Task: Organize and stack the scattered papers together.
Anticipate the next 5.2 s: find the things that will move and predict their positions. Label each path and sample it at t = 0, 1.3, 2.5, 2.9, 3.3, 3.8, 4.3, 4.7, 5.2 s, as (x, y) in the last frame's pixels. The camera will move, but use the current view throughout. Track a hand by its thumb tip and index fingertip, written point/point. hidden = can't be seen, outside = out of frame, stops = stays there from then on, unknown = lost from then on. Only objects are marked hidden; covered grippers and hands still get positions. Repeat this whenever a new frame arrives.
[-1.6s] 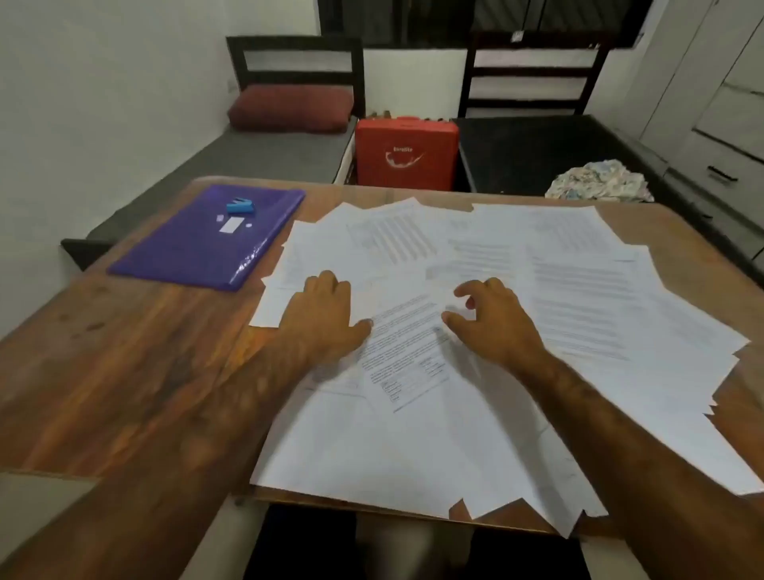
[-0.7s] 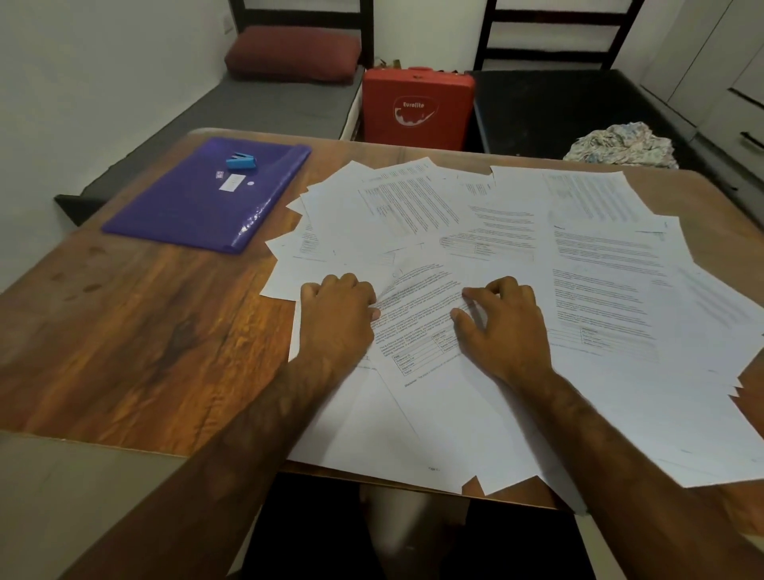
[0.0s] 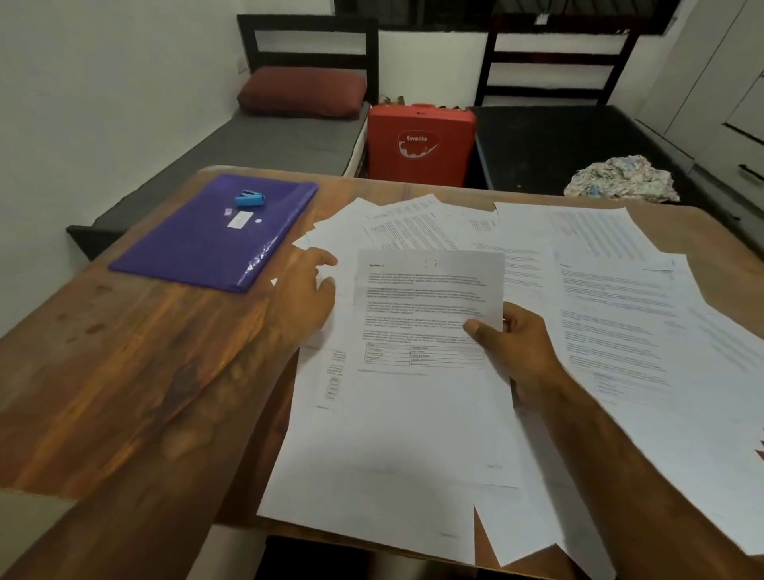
white printed sheet: (430, 365) (430, 385) (407, 364) (263, 351) (136, 376) (192, 327) stops
white printed sheet: (334, 347) (350, 327) (306, 357) hidden hidden hidden hidden hidden hidden
white printed sheet: (523, 281) (523, 281) (523, 281) (523, 281) (523, 281) (523, 281) (523, 281) (513, 282) (546, 306)
left hand: (338, 274)/(333, 255) (351, 288)/(334, 276) (335, 307)/(333, 287) (193, 326)/(198, 308) (60, 359)/(48, 330) (383, 326)/(388, 325) (484, 305)/(467, 291) (489, 305)/(476, 297) (507, 347)/(499, 328)
right hand: (467, 328)/(468, 311) (469, 335)/(467, 326) (454, 315)/(449, 300) (307, 311)/(320, 300) (175, 367)/(191, 341) (390, 351)/(387, 341) (560, 325)/(554, 322) (539, 325)/(547, 318) (572, 296)/(578, 290)

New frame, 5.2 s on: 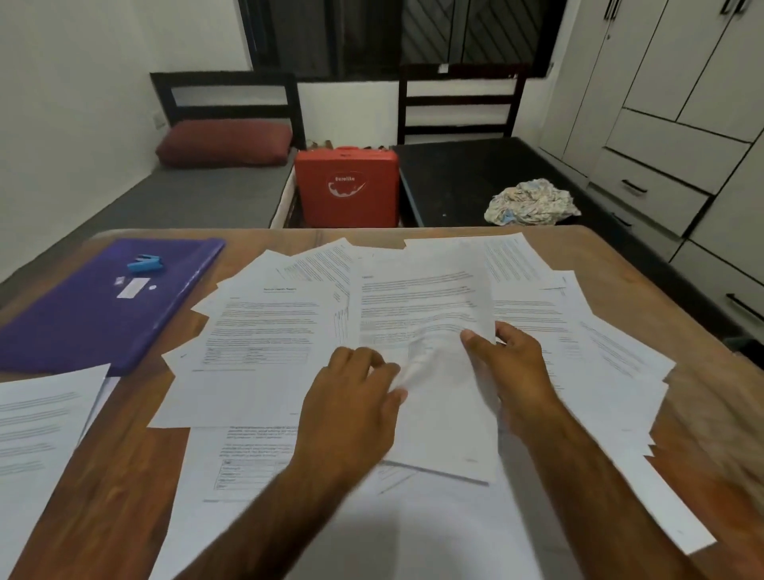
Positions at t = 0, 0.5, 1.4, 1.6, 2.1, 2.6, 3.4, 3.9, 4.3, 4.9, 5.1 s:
white printed sheet: (424, 353) (278, 403) outside outside hidden hidden hidden hidden hidden hidden hidden
white printed sheet: (532, 410) (532, 410) (532, 410) (532, 410) (484, 425) (474, 401) (57, 471) (36, 509) outside stops
white printed sheet with title: (251, 353) (251, 353) (251, 353) (251, 353) (251, 353) (251, 353) (251, 353) (251, 353) (251, 353) (273, 356) (273, 351)
left hand: (402, 396)/(395, 376) (231, 368)/(220, 347) (65, 420)/(53, 413) (261, 391)/(267, 386) (461, 381)/(434, 366) (446, 359)/(449, 328) outside outside (217, 370)/(206, 353) (240, 322)/(215, 311) (241, 324)/(228, 306)
right hand: (461, 332)/(469, 324) (354, 358)/(352, 336) (101, 422)/(130, 432) (272, 401)/(274, 406) (498, 380)/(513, 367) (490, 371)/(523, 349) (26, 438)/(54, 421) (51, 434)/(79, 425) (244, 378)/(248, 381) (295, 325)/(328, 316) (290, 325)/(311, 310)

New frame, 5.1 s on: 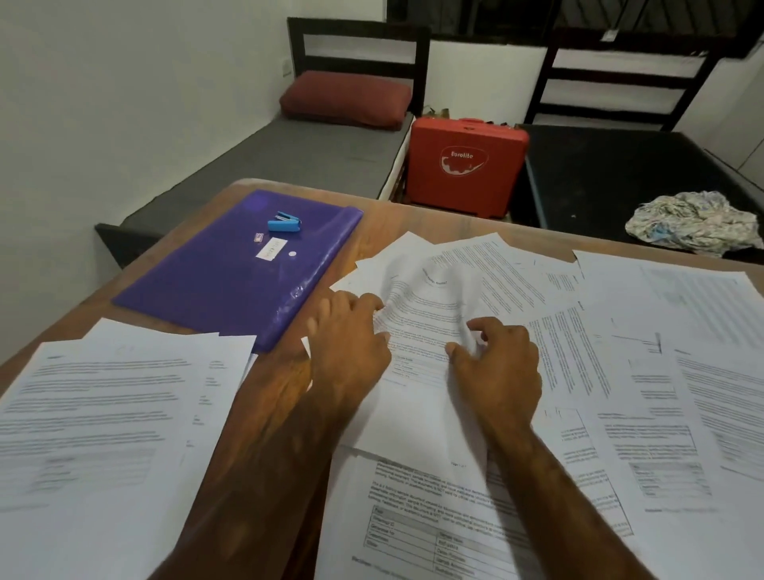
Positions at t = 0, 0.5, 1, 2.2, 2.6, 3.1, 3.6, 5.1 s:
white printed sheet with title: (420, 365) (305, 395) (110, 496) (104, 513) (104, 513) (104, 513) (17, 534) outside
white printed sheet: (418, 532) (418, 532) (418, 532) (455, 563) (459, 542) (518, 534) (352, 491) (266, 544)
left hand: (391, 324)/(377, 297) (253, 327)/(235, 309) (49, 439)/(47, 415) (411, 487)/(406, 442) (412, 487)/(400, 439) (456, 459)/(424, 406) (158, 506)/(149, 444) (227, 520)/(248, 457)
right hand: (447, 340)/(472, 325) (353, 354)/(396, 316) (173, 432)/(224, 389) (497, 508)/(545, 473) (518, 505)/(567, 467) (605, 558)/(610, 504) (412, 514)/(415, 481) (347, 557)/(385, 503)

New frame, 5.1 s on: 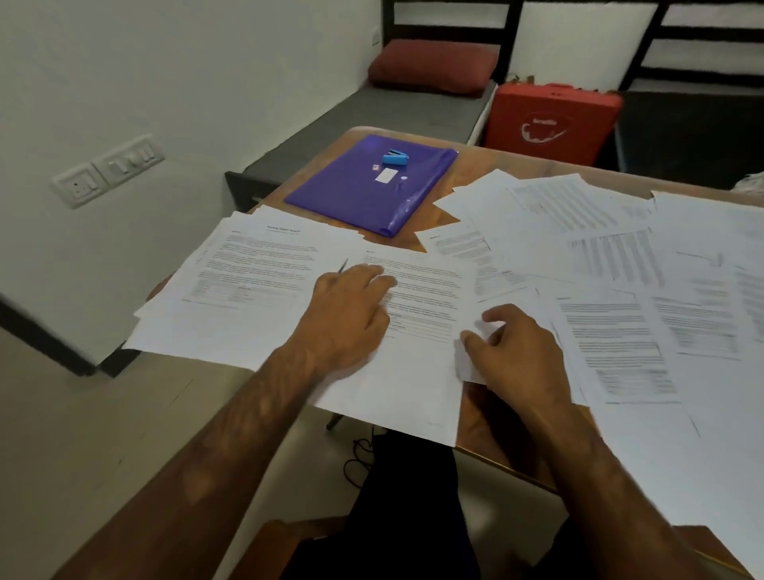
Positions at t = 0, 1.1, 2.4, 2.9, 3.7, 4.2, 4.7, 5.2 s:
white printed sheet: (400, 335) (393, 318) (393, 318) (393, 318) hidden hidden hidden hidden
white printed sheet: outside outside (693, 280) (467, 322) (367, 327) stops
white printed sheet: (543, 215) (543, 215) (543, 215) (543, 215) (543, 215) (543, 215) (576, 218) (589, 255)
left hand: (388, 302)/(395, 277) (609, 285)/(596, 278) (748, 230)/(725, 240) (437, 272)/(429, 259) (495, 292)/(480, 275) (536, 235)/(525, 220) (580, 236)/(567, 231) (532, 206)/(505, 203)
right hand: (461, 326)/(483, 310) (699, 333)/(694, 333) (750, 288)/(750, 265) (523, 311)/(544, 283) (506, 297)/(527, 280) (586, 236)/(583, 233) (629, 214)/(612, 223) (625, 217)/(625, 197)

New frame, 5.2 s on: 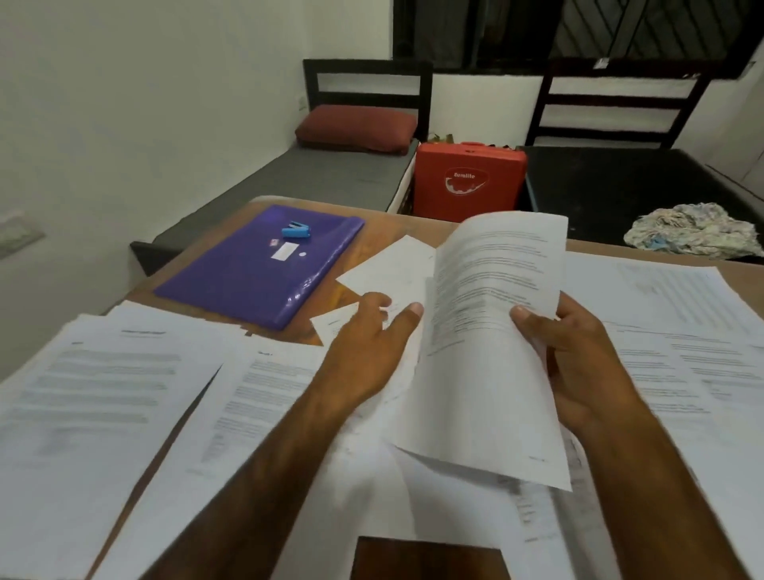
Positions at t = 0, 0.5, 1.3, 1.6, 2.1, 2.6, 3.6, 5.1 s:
white printed sheet: (489, 347) (307, 518) outside (339, 550) (151, 527) (121, 556) outside outside
white printed sheet: hidden hidden (296, 451) (249, 428) (125, 428) (113, 435) (53, 424) (53, 424)
white printed sheet: (502, 328) (502, 328) (502, 328) (502, 328) (502, 328) (502, 328) (502, 328) (416, 431)
left hand: (417, 299)/(394, 291) (298, 451)/(280, 402) (266, 436)/(237, 405) (218, 410)/(191, 388) (34, 406)/outside (101, 388)/(80, 359) (419, 397)/(417, 375) (352, 366)/(332, 343)
right hand: (516, 308)/(515, 282) (399, 463)/(408, 466) (464, 472)/(477, 478) (443, 469)/(433, 440) (325, 439)/(318, 407) (329, 431)/(353, 410) (440, 409)/(453, 410) (476, 441)/(473, 383)

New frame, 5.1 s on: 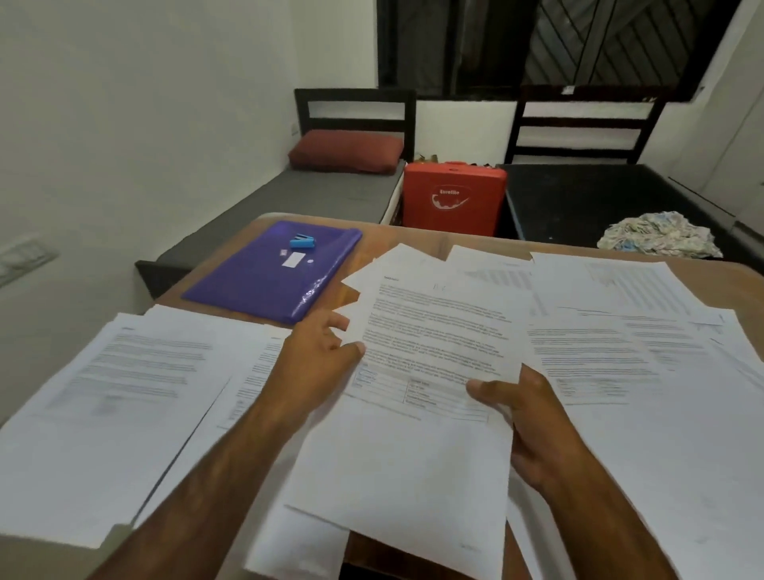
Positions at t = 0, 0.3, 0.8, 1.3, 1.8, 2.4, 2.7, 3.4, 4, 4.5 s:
white printed sheet: (418, 401) (340, 421) (311, 446) (275, 430) (275, 430) (275, 430) (275, 430) hidden hidden hidden
white printed sheet: (597, 389) (597, 389) (597, 389) (597, 389) (604, 385) (571, 360) (454, 368) (303, 435) (291, 433) (291, 433)
white printed sheet: hidden (537, 450) (537, 450) (537, 450) (537, 450) (537, 450) (537, 450) (537, 450) (537, 450) (566, 432)
left hand: (366, 339)/(349, 321) (287, 367)/(271, 354) (283, 370)/(256, 348) (470, 387)/(458, 375) (555, 386)/(534, 362) (568, 351)/(554, 359) (462, 339)/(429, 306) (267, 394)/(256, 367) (425, 397)/(421, 381) (507, 404)/(490, 372)
right hand: (466, 389)/(462, 347) (379, 394)/(374, 371) (372, 374)/(401, 364) (492, 386)/(494, 386) (589, 402)/(620, 382) (599, 384)/(593, 371) (489, 364)/(480, 344) (283, 473)/(297, 421) (421, 426)/(435, 374) (503, 445)/(536, 406)

